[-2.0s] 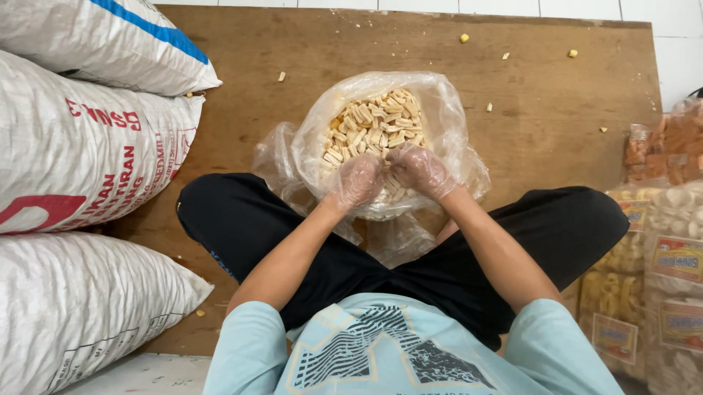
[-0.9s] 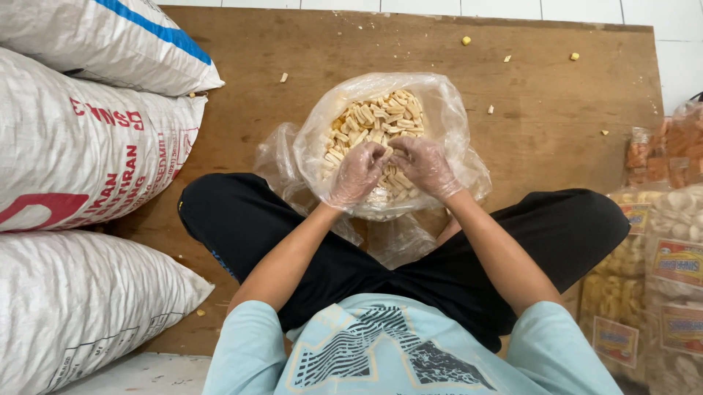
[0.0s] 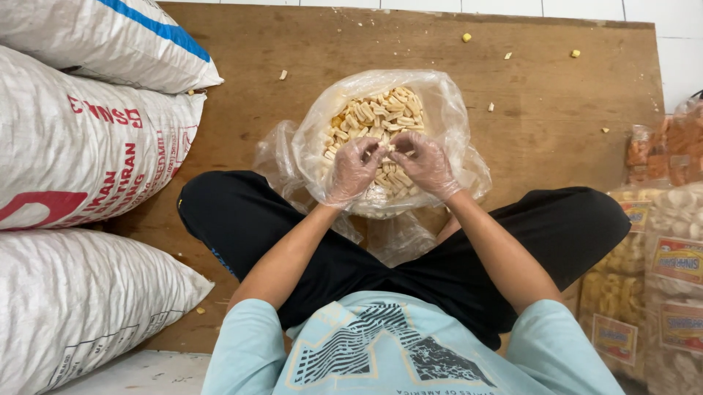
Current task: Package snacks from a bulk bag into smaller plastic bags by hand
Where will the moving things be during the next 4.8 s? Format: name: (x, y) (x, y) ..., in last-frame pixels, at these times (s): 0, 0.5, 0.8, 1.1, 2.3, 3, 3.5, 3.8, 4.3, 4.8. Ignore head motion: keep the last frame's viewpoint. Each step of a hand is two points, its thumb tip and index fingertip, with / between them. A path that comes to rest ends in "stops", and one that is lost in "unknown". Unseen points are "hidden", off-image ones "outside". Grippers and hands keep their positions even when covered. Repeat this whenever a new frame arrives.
pale yellow snack piece: (387, 148) (388, 147) (405, 152) (446, 145) hidden hidden hidden hidden hidden hidden
left hand: (386, 148)/(381, 143) (389, 150)/(388, 143) (405, 156)/(403, 146) (439, 152)/(443, 143) (370, 166)/(363, 171) (370, 180)/(367, 177) (377, 177)/(372, 172) (385, 170)/(384, 162) (383, 169)/(384, 147) (384, 152)/(373, 143)
right hand: (384, 155)/(386, 142) (386, 154)/(384, 140) (403, 157)/(402, 143) (444, 153)/(446, 141) (399, 175)/(394, 154) (388, 173)/(383, 161) (385, 178)/(382, 164) (386, 184)/(386, 167) (381, 174)/(377, 158) (375, 159)/(378, 138)

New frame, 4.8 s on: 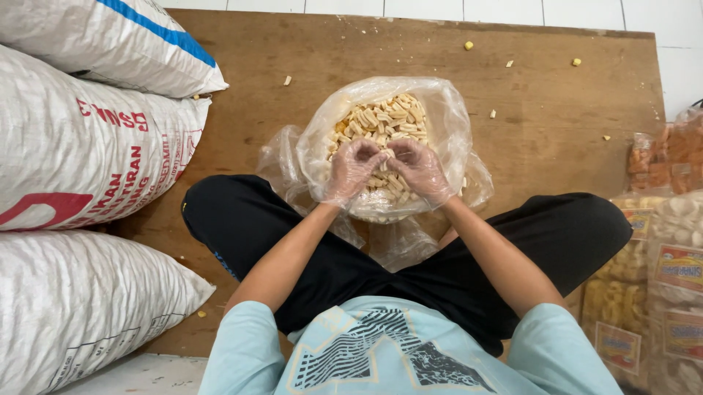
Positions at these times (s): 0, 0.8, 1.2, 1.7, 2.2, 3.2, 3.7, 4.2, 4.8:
pale yellow snack piece: (387, 154) (391, 149) (389, 152) (390, 153) (390, 153) (466, 150) (501, 144) hidden hidden
left hand: (391, 156)/(381, 148) (386, 154)/(386, 146) (383, 154)/(387, 147) (388, 155)/(387, 147) (388, 157)/(390, 148) (461, 155)/(461, 149) (493, 148)/(495, 142) (433, 150)/(434, 143) (379, 183)/(369, 184)
right hand: (383, 164)/(385, 143) (387, 155)/(391, 136) (383, 158)/(387, 141) (386, 158)/(388, 142) (386, 158)/(389, 144) (467, 158)/(466, 144) (503, 155)/(503, 141) (469, 152)/(471, 144) (379, 189)/(377, 173)

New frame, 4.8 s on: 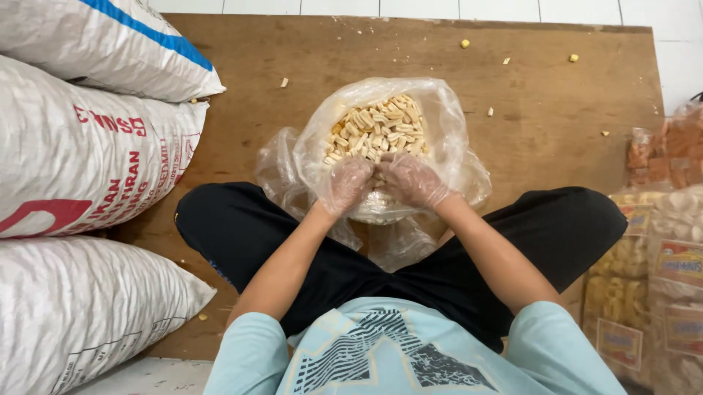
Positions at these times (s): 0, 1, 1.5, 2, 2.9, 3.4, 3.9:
left hand: (375, 181)/(366, 182) (379, 171)/(374, 175) (388, 163)/(390, 155) (384, 159)/(386, 150) (384, 147)/(386, 144) (394, 157)/(387, 141) (389, 155)/(386, 144)
right hand: (376, 186)/(374, 170) (395, 178)/(397, 172) (388, 164)/(384, 157) (388, 156)/(385, 145) (389, 153)/(390, 138) (385, 153)/(388, 142) (384, 154)/(387, 141)

